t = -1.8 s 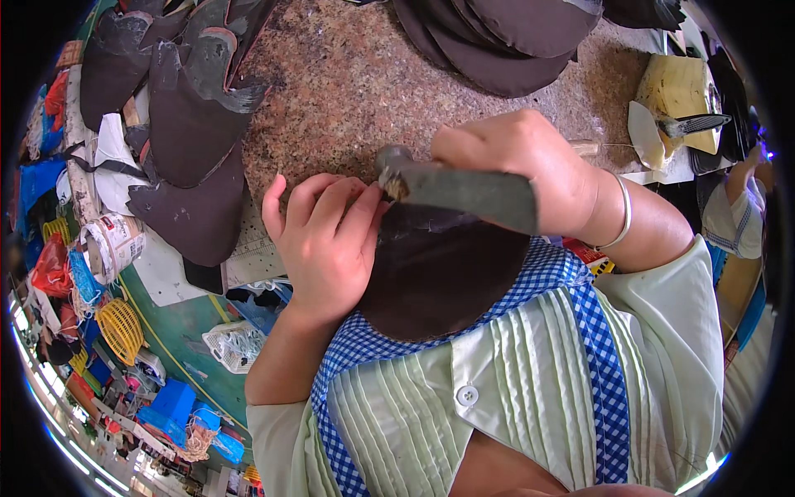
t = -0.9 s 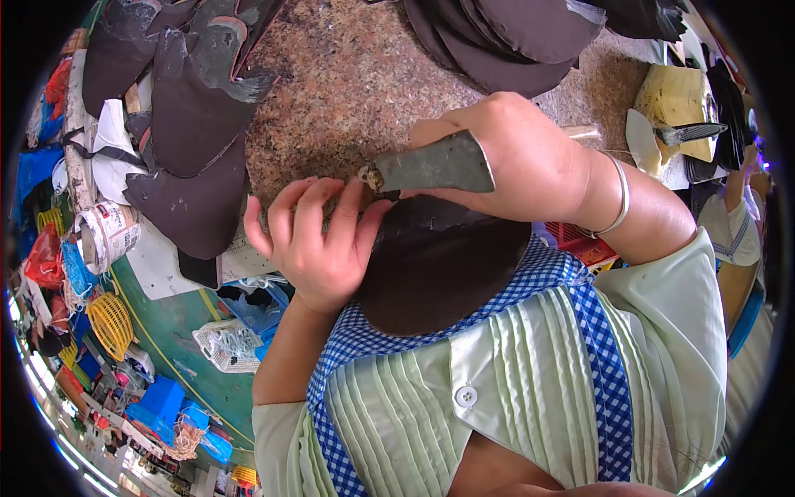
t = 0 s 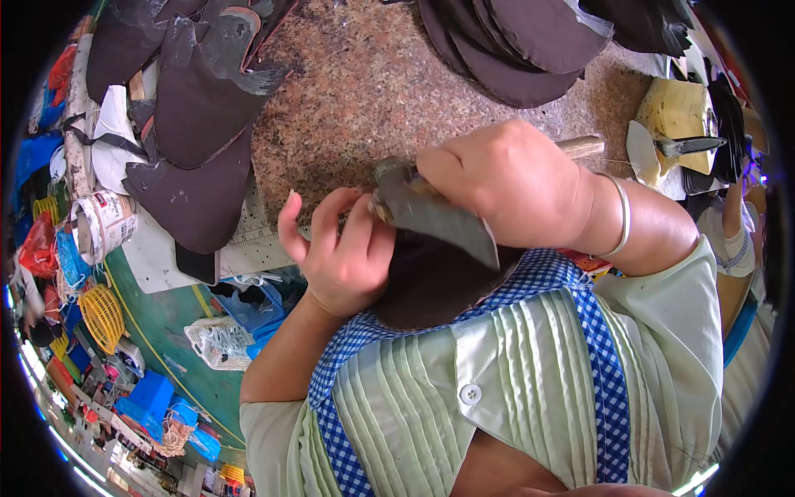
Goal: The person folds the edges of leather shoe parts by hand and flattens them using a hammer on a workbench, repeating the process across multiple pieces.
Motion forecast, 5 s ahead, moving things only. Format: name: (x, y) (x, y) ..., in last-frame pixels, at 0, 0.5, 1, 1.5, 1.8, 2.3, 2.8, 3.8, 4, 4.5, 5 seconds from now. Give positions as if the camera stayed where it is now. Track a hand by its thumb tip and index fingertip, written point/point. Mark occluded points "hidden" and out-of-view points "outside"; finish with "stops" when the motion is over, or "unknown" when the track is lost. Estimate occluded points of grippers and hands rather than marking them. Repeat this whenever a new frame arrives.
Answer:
cobbler's hammer with wooden handle: (429, 209) (469, 145) outside (265, 8) (243, 21) outside (499, 147) (506, 194) (499, 200) (501, 188) (509, 162)
dark brown leather shoe upper: (435, 276) (444, 237) (519, 22) stops
dark brown leather shoe upper: (209, 93) (209, 93) (223, 108) (208, 128) (171, 124) (194, 248) (420, 265) (409, 256) stops
left hand: (380, 221)/(379, 216) (410, 212)/(394, 182) (237, 42)/(215, 0) (216, 68)/(198, 47) (132, 80)/(118, 66) unknown
right hand: (431, 208)/(446, 174) (460, 167)/(464, 134) (590, 2)/outside (271, 36)/(284, 28) (269, 49)/(271, 43) (262, 32)/(301, 33) (489, 180)/(500, 137) (495, 199)/(501, 175) (501, 207)/(503, 177) (495, 197)/(505, 169) (487, 184)/(503, 158)

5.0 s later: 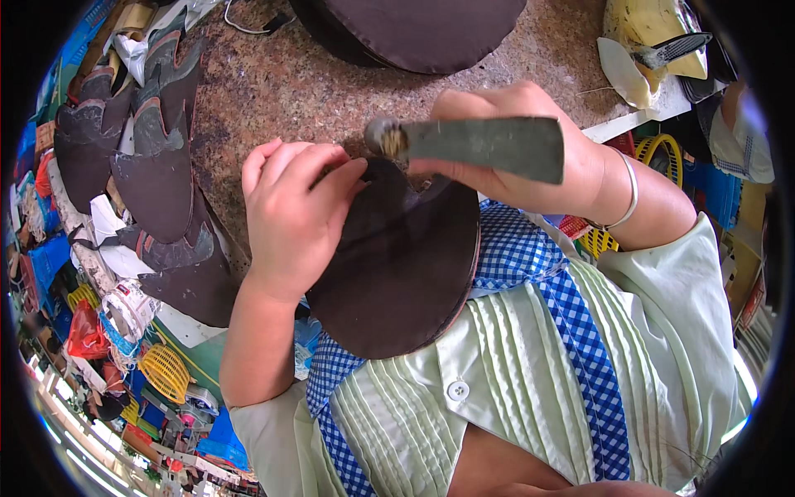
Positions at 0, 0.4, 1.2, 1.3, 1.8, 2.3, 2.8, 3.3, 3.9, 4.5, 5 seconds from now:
cobbler's hammer with wooden handle: (453, 143) (424, 169) (411, 196) (404, 168) (385, 170) (381, 177) (376, 186) (378, 195) (373, 220) (416, 156) (402, 82)
dark brown leather shoe upper: (395, 263) (395, 267) (418, 262) (413, 261) (421, 256) (431, 252) (435, 251) (439, 253) (438, 257) (438, 225) outside
dark brown leather shoe upper: (154, 184) (154, 184) (154, 184) (154, 184) (154, 184) (154, 184) (154, 184) (154, 184) (154, 184) (154, 184) (177, 172)
left hand: (351, 189)/(356, 164) (341, 193)/(343, 170) (331, 210)/(327, 188) (329, 208)/(323, 191) (326, 214)/(314, 201) (330, 216)/(322, 205) (334, 219)/(320, 214) (340, 220)/(324, 219) (346, 235)/(336, 234) (355, 224)/(322, 212) (156, 131)/(125, 123)
right hand: (434, 177)/(447, 139) (431, 175)/(442, 149) (412, 187)/(409, 159) (408, 180)/(405, 154) (391, 186)/(391, 161) (397, 179)/(370, 159) (378, 191)/(366, 168) (378, 191)/(375, 170) (370, 231)/(369, 192) (412, 169)/(396, 132) (405, 104)/(397, 80)

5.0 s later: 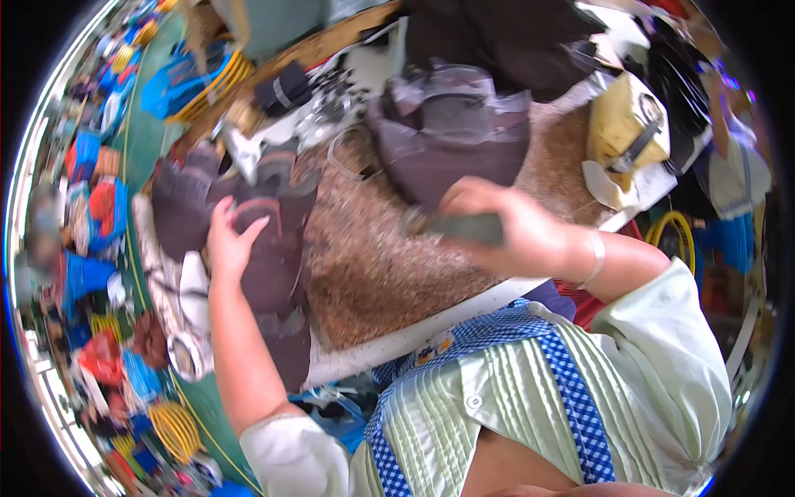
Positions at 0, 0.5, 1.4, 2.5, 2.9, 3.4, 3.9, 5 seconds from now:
cobbler's hammer with wooden handle: (457, 226) (299, 207) (499, 285) (488, 277) (481, 288) (461, 282) (457, 299) (439, 287)
dark brown leather shoe upper: (267, 255) (165, 304) (442, 380) (437, 347) (438, 348) (438, 351) (440, 353) (450, 350)
left hand: (257, 216)/(227, 197) (127, 296)/(115, 259) (406, 317)/(413, 294) (422, 297)/(426, 284) (415, 297)/(422, 283) (409, 298)/(411, 282) (404, 308)/(405, 288) (392, 323)/(393, 313)
right hand: (458, 239)/(454, 225) (325, 223)/(318, 206) (487, 349)/(461, 302) (481, 288)/(481, 267) (477, 292)/(475, 266) (465, 289)/(472, 269) (461, 296)/(468, 273) (446, 295)/(441, 279)

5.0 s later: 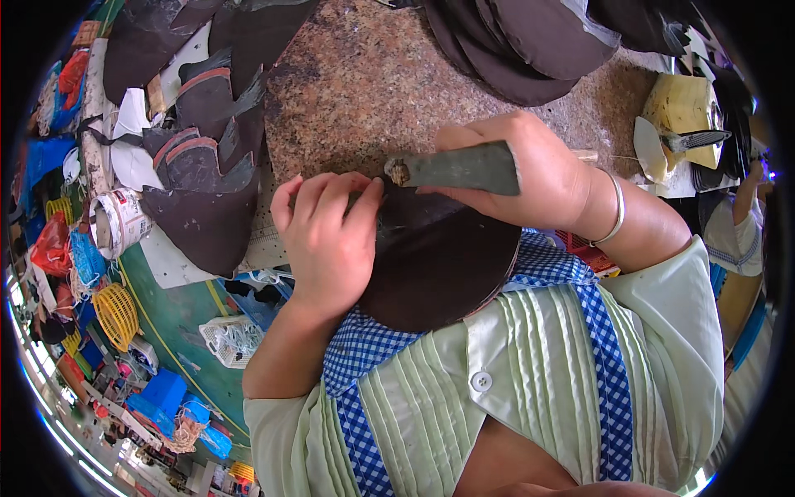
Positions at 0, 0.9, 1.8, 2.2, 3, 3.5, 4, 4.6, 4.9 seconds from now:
cobbler's hammer with wooden handle: (450, 169) (426, 194) (415, 192) (405, 217) (476, 165) (598, 57) (593, 88) (601, 230) (624, 114)
dark brown leather shoe upper: (437, 258) (443, 259) (448, 257) (448, 270) (442, 241) (541, 19) stops
dark brown leather shoe upper: (261, 27) (261, 27) (261, 27) (261, 27) (261, 27) (279, 43) (191, 65) (497, 164) (516, 192)
small stack of brown leather shoe uppers: (143, 43) (143, 43) (143, 43) (143, 43) (143, 43) (143, 43) (210, 53) (306, 82) (300, 89)
left hand: (368, 205)/(372, 192) (373, 209)/(368, 194) (376, 217)/(370, 209) (372, 228)/(371, 216) (402, 210)/(384, 193) (282, 19)/outside (146, 16)/outside (299, 65)/(239, 25) (299, 55)/(266, 12)
right hand: (456, 183)/(455, 160) (436, 185)/(436, 166) (416, 195)/(428, 169) (406, 202)/(412, 173) (460, 186)/(462, 157) (556, 89)/(583, 49) (581, 127)/(540, 68) (556, 154)/(522, 105) (568, 181)/(534, 134)

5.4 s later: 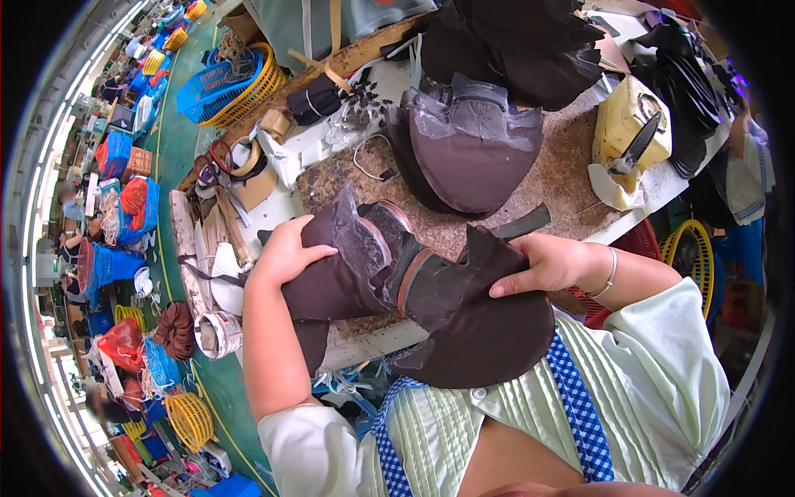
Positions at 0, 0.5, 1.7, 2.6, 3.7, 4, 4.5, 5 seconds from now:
cobbler's hammer with wooden handle: (522, 226) (498, 233) (482, 260) (502, 272) (485, 274) (485, 267) (474, 267) (457, 285)
dark brown leather shoe upper: (478, 311) (450, 308) (455, 343) (452, 341) (448, 345) (448, 343) (450, 344) (457, 347)
small stack of brown leather shoe uppers: (345, 263) (287, 270) stops
left hand: (329, 251)/(316, 223) (372, 256)/(374, 243) (448, 291)/(455, 277) (440, 281)/(444, 267) (430, 285)/(439, 273) (428, 288)/(433, 270) (422, 295)/(425, 279) (413, 303)/(419, 286)
right hand: (492, 294)/(482, 282) (472, 302)/(464, 279) (470, 291)/(471, 265) (500, 280)/(492, 256) (479, 281)/(491, 260) (484, 277)/(479, 259) (464, 284)/(481, 261) (459, 290)/(467, 268)

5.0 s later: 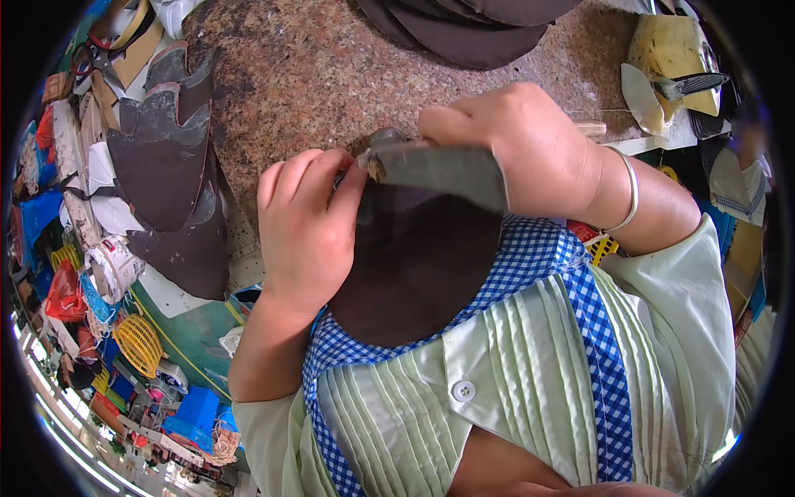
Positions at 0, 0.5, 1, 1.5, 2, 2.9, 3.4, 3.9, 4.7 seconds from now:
cobbler's hammer with wooden handle: (429, 168) (418, 169) (393, 159) (389, 162) (392, 161) (399, 159) (510, 23) (209, 78) (322, 108)
dark brown leather shoe upper: (416, 258) (421, 252) (424, 251) (432, 247) (431, 243) (417, 236) outside stops
small stack of brown leather shoe uppers: (161, 159) (161, 159) (161, 159) (161, 159) (161, 159) (161, 159) (161, 159) (170, 161) (113, 158)
left hand: (349, 190)/(361, 163) (347, 195)/(345, 178) (344, 197)/(335, 186) (346, 197)/(335, 190) (357, 203)/(338, 194) (359, 206)/(342, 217) (178, 126)/(153, 84) (175, 128)/(167, 104) outside
right hand: (432, 177)/(447, 142) (420, 170)/(431, 141) (403, 177)/(411, 142) (394, 175)/(403, 140) (385, 187)/(397, 145) (424, 152)/(410, 124) (466, 50)/(462, 23) (235, 118)/(223, 95) (291, 169)/(282, 143)

